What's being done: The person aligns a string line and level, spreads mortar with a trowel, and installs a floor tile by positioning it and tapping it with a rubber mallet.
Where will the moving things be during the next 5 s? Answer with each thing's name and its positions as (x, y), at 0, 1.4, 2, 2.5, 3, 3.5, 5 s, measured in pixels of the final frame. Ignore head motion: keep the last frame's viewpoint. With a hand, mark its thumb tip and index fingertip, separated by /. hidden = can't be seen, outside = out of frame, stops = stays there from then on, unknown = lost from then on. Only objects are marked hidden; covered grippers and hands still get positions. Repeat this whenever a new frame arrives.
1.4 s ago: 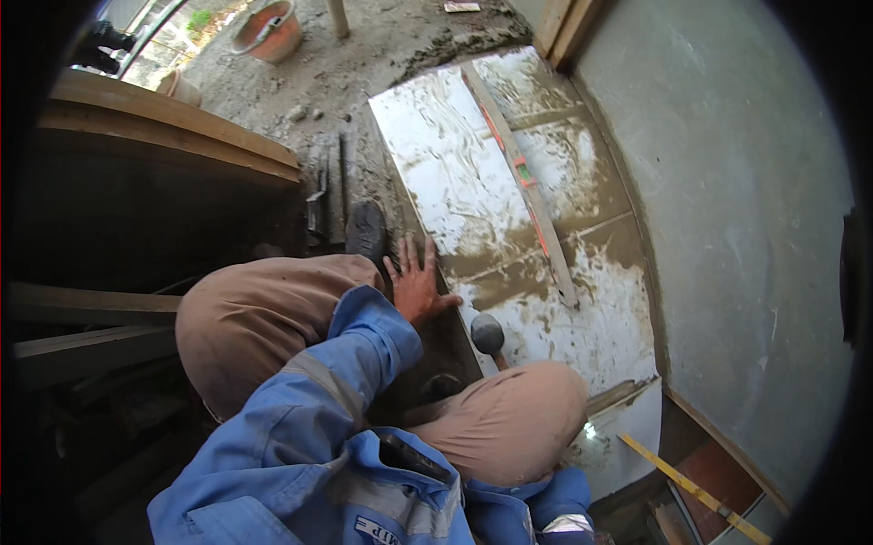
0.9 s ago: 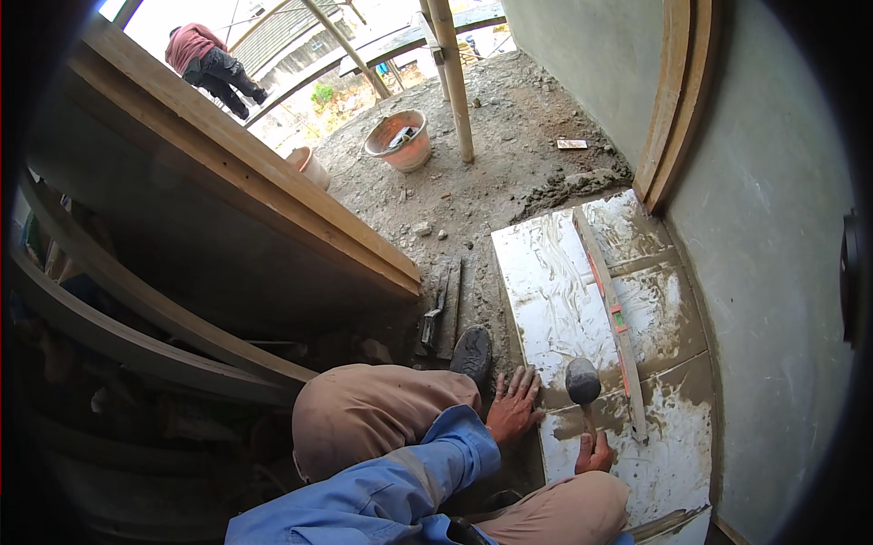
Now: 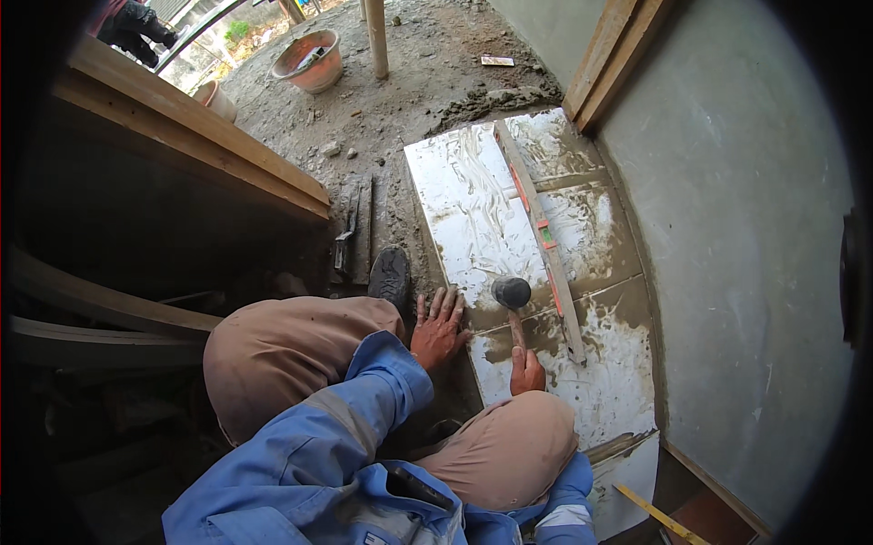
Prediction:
black rubber mallet with wooden handle: (514, 308) (526, 321) (561, 417) (556, 432) (531, 460) (481, 451) (472, 423)
left hand: (472, 333)/(461, 297) (466, 328)/(459, 298) (459, 348)/(441, 350) (449, 371)/(440, 365) (487, 383)/(517, 360) (484, 384)/(528, 365) (472, 369)/(520, 365)
right hand: (519, 349)/(521, 359) (524, 363)/(528, 374) (541, 450)/(533, 455) (536, 463)/(527, 472) (506, 483)/(503, 492) (470, 470)/(474, 477) (465, 451)/(471, 456)

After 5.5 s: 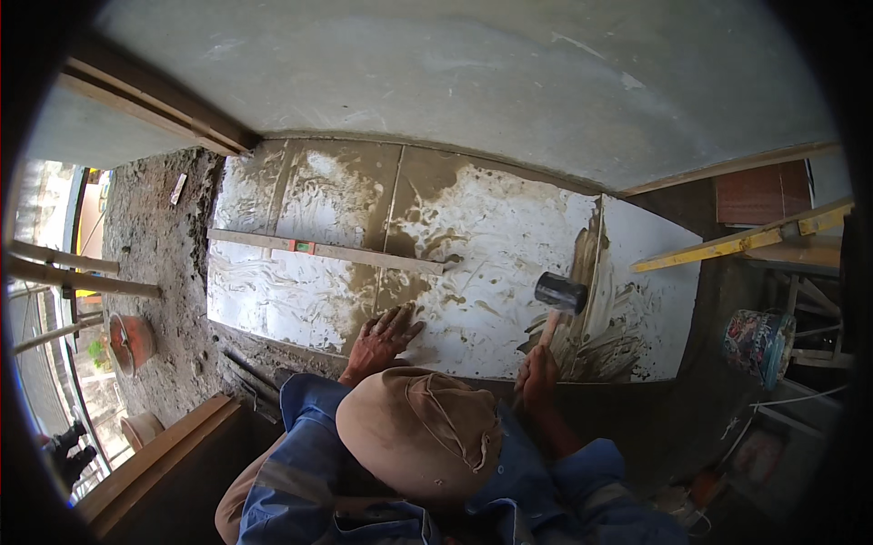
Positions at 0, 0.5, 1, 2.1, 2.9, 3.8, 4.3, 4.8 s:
black rubber mallet with wooden handle: (557, 308) (526, 274) (517, 262) (552, 248) (533, 286) (513, 330) (386, 317) (377, 324)
left hand: (406, 363)/(419, 325) (406, 361)/(414, 326) (411, 357)/(415, 323) (335, 311)/(301, 293) (452, 349)/(455, 312) (455, 354)/(450, 304) (352, 345)/(296, 312) (355, 347)/(302, 312)
right hand: (536, 349)/(527, 360) (525, 306)/(502, 325) (516, 295)/(503, 318) (558, 277)/(543, 301) (524, 328)/(532, 331) (523, 366)/(527, 370) (404, 339)/(419, 332) (399, 348)/(415, 342)

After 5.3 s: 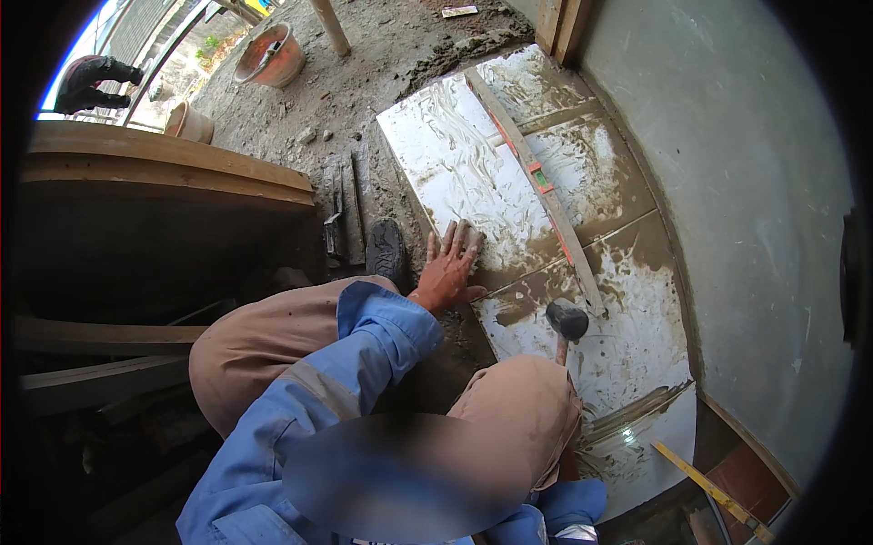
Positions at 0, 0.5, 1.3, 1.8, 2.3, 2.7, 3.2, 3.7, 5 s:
black rubber mallet with wooden handle: (565, 332) (591, 366) (599, 388) (553, 510) outside outside (613, 473) (594, 476) (593, 455)
left hand: (482, 294)/(476, 234) (488, 295)/(478, 250) (439, 300)/(413, 266) (393, 447)/(366, 416) (419, 480)/(398, 446) (462, 538)/(458, 512) (572, 470)/(562, 443) stops
right hand: (548, 373)/(549, 379) (582, 402)/(574, 415) (584, 413)/(570, 433) outside outside outside (593, 504)/(596, 503) (579, 502)/(587, 494) (583, 484)/(587, 480)

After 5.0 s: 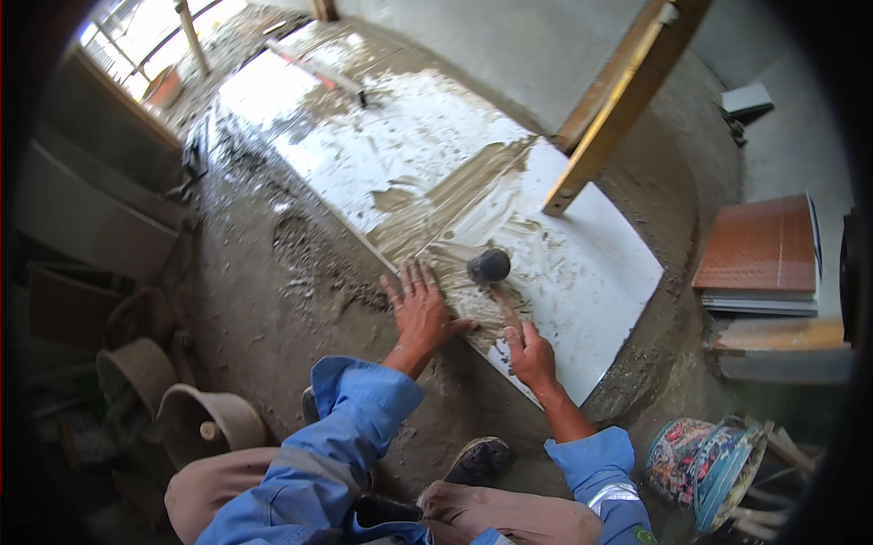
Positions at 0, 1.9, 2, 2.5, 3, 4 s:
left hand: (476, 324)/(423, 265) (468, 311)/(428, 259) (469, 313)/(428, 260) (468, 315)/(423, 259) (468, 314)/(424, 261) (393, 246)/(357, 235)

